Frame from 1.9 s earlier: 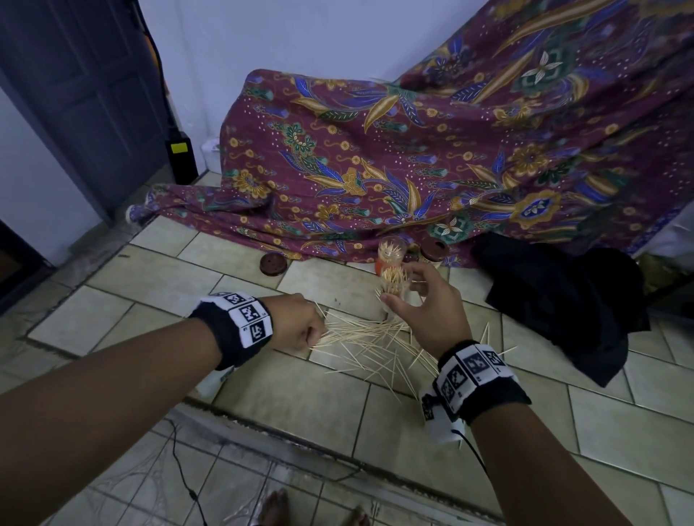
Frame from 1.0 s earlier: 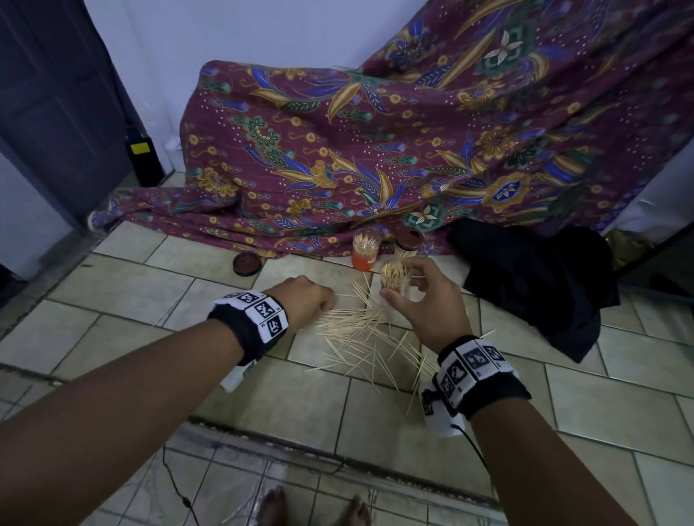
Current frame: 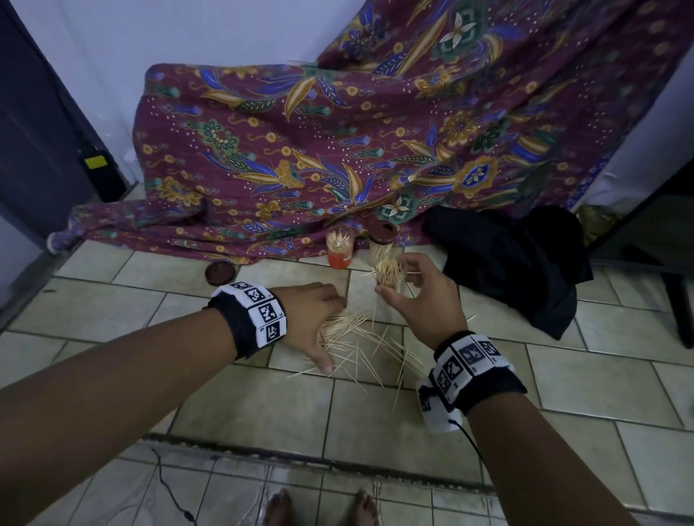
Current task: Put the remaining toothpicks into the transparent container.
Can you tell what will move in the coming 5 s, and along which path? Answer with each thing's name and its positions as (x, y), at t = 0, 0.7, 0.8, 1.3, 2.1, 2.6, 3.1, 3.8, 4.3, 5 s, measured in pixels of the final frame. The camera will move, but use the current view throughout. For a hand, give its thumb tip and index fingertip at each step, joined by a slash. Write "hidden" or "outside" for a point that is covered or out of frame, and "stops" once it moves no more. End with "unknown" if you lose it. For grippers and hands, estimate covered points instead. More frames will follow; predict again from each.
transparent toothpick container: (388, 275) (377, 278) (375, 279) (383, 281) (383, 267) (372, 261) (375, 257) (375, 257) (375, 256) (382, 252)
bunch of toothpicks: (340, 328) (338, 333) (338, 333) (333, 323) (344, 235) (360, 232) (372, 230) (371, 229) (371, 231) (378, 230)
left hand: (334, 369)/(344, 303) (323, 335)/(327, 326) (319, 328)/(325, 325) (316, 314)/(317, 321) (335, 237)/(328, 248) (345, 222)/(334, 222) (368, 227)/(365, 222) (365, 223)/(380, 230) (385, 233)/(395, 222) (394, 231)/(392, 232)
right hand: (378, 288)/(396, 263) (365, 290)/(383, 265) (364, 291)/(383, 265) (371, 294)/(390, 268) (371, 280)/(383, 253) (359, 274)/(372, 248) (358, 267)/(375, 244) (360, 270)/(377, 245) (359, 266)/(376, 240) (368, 262)/(385, 240)

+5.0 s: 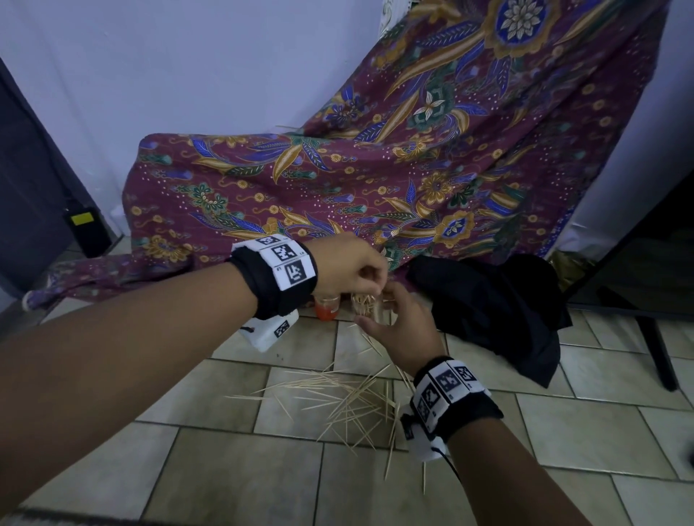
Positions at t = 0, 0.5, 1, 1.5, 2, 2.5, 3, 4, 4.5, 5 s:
transparent toothpick container: (369, 307) (373, 300) (372, 294) (373, 291) (371, 299) (352, 326) (370, 331) (420, 339) (430, 343) (447, 347)
bunch of toothpicks: (364, 300) (370, 285) (370, 285) hidden hidden hidden hidden hidden hidden hidden
bunch of toothpicks: hidden hidden hidden hidden hidden (305, 386) (320, 382) (374, 393) (395, 417) (384, 406)
left hand: (380, 288)/(378, 289) (365, 265)/(376, 250) (366, 311)/(385, 254) (357, 294)/(369, 262) (337, 286)/(350, 258) (242, 399)/(248, 385) (281, 381)/(292, 386) (364, 381)/(362, 382) (403, 426)/(414, 391) (397, 441)/(422, 449)
right hand: (355, 318)/(372, 295) (361, 314)/(377, 287) (359, 308)/(376, 281) (359, 305)/(375, 279) (360, 315)/(376, 287) (341, 341)/(355, 314) (359, 346)/(374, 319) (408, 353)/(427, 329) (418, 358)/(437, 334) (433, 361)/(454, 338)

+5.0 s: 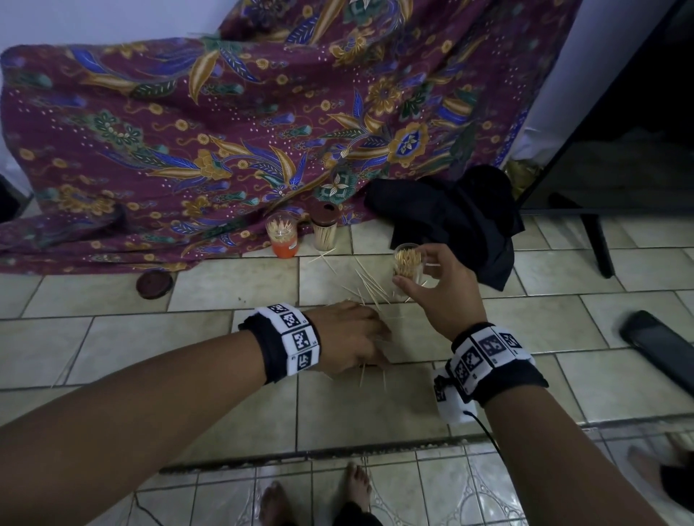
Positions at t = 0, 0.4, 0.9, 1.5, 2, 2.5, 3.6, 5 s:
transparent toothpick container: (408, 265) (396, 263) (388, 263) (390, 265) (383, 261) (357, 243) (362, 228) (368, 239)
bunch of toothpicks: (352, 330) (342, 323) (353, 323) (353, 326) (336, 277) (344, 230) (359, 216) (365, 235)
left hand: (368, 358)/(392, 361) (338, 346)/(347, 302) (331, 342)/(336, 321) (324, 323)/(329, 323) (322, 275)/(326, 276) (327, 206)/(317, 212) (353, 207)/(352, 206) (363, 247)/(377, 205)
right hand: (395, 279)/(414, 255) (385, 278)/(403, 253) (377, 277)/(395, 251) (379, 279)/(397, 255) (375, 278)/(389, 252) (346, 259)/(357, 231) (351, 243)/(365, 216) (355, 254)/(369, 225)

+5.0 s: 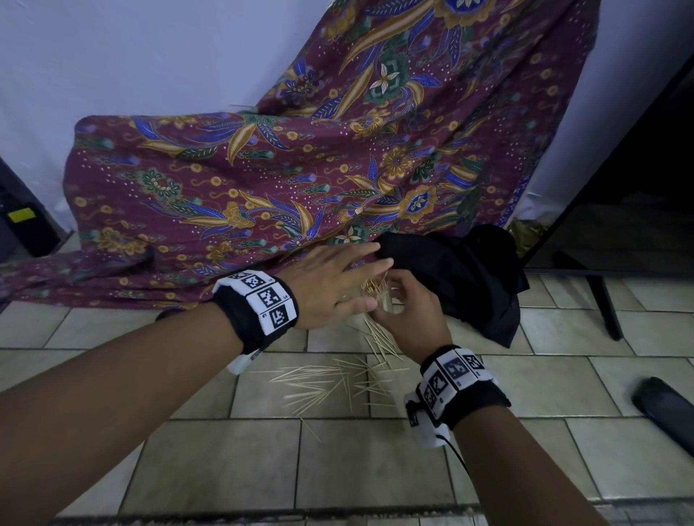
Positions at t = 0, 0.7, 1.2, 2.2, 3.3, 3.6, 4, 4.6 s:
transparent toothpick container: (377, 292) (385, 300) (383, 316) (399, 325) (407, 317) (392, 302) (385, 289) (386, 282)
bunch of toothpicks: (312, 380) (312, 380) (314, 384) (347, 381) (346, 320) (373, 270) (383, 280) (387, 272)
left hand: (372, 301)/(387, 261) (317, 356)/(333, 303) (297, 396)/(310, 376) (336, 406)/(341, 353) (332, 317)/(335, 313) (367, 259)/(361, 266) (386, 270)/(380, 275) (387, 269)/(388, 270)
right hand: (364, 305)/(379, 278) (373, 315)/(389, 291) (371, 331)/(387, 306) (386, 341)/(403, 314) (395, 333)/(411, 306) (380, 318)/(396, 292) (373, 300)/(387, 276) (375, 293)/(387, 267)

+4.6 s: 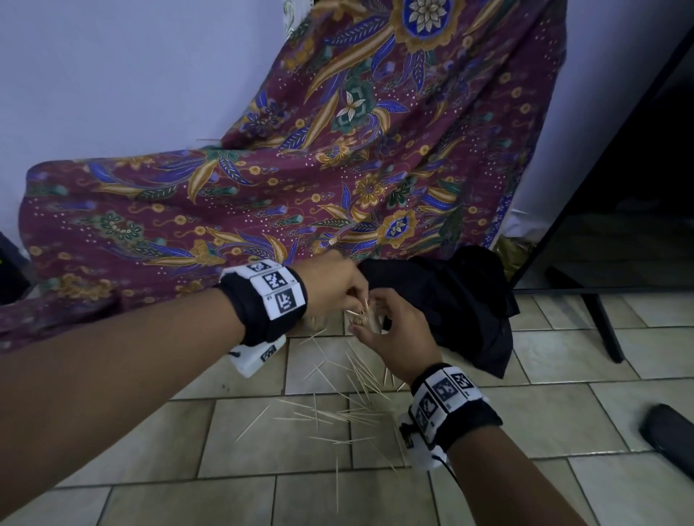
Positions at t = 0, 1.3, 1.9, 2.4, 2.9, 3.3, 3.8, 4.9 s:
transparent toothpick container: (363, 317) (374, 320) (405, 330) (410, 349) (394, 360) (383, 366) (406, 373) (408, 368)
bunch of toothpicks: (334, 415) (334, 415) (334, 415) (334, 415) (334, 415) (334, 415) (359, 401) (364, 428)
left hand: (362, 305)/(363, 305) (362, 350)/(374, 312) (306, 345)/(320, 333) (318, 372)/(340, 370) (271, 421)/(274, 393) (257, 424)/(268, 431) (336, 400)/(345, 400) (331, 474)/(349, 458)
right hand: (352, 330)/(364, 300) (360, 334)/(378, 307) (390, 346)/(410, 320) (399, 367)/(416, 341) (381, 377)/(400, 349) (371, 384)/(389, 352) (393, 391)/(412, 361) (393, 387)/(413, 358)

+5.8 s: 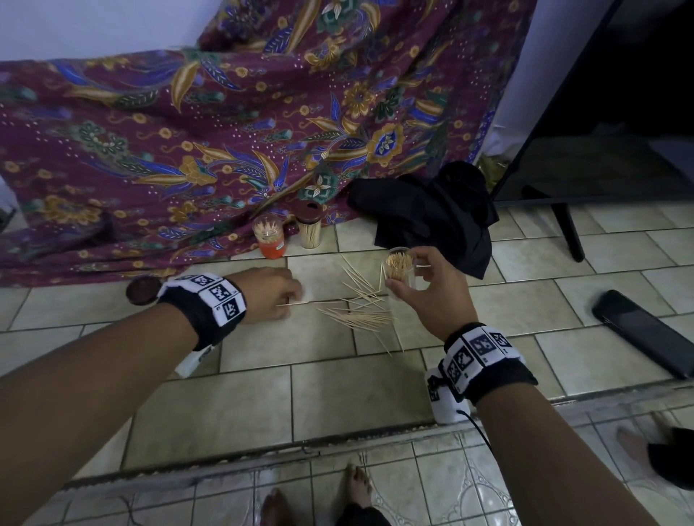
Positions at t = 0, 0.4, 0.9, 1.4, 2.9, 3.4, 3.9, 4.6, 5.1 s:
transparent toothpick container: (399, 268) (394, 264) (407, 265) (413, 265) (425, 266) (428, 269) (422, 268) (409, 258) (388, 251)
bunch of toothpicks: (356, 316) (356, 316) (360, 310) (364, 307) (370, 312) (373, 318) (372, 313) (365, 273) (370, 224)
left hand: (290, 310)/(294, 301) (304, 316)/(307, 318) (333, 311)/(349, 294) (336, 299)/(347, 300) (371, 296)/(377, 285) (364, 318)/(378, 307) (354, 304)/(362, 303) (355, 267)/(350, 271) (359, 215)/(363, 218)
right hand: (387, 282)/(405, 257) (382, 279)/(400, 254) (395, 281)/(413, 257) (402, 281)/(421, 258) (412, 280)/(430, 258) (415, 283)/(436, 260) (410, 282)/(430, 259) (399, 273)/(415, 250) (379, 266)/(394, 240)

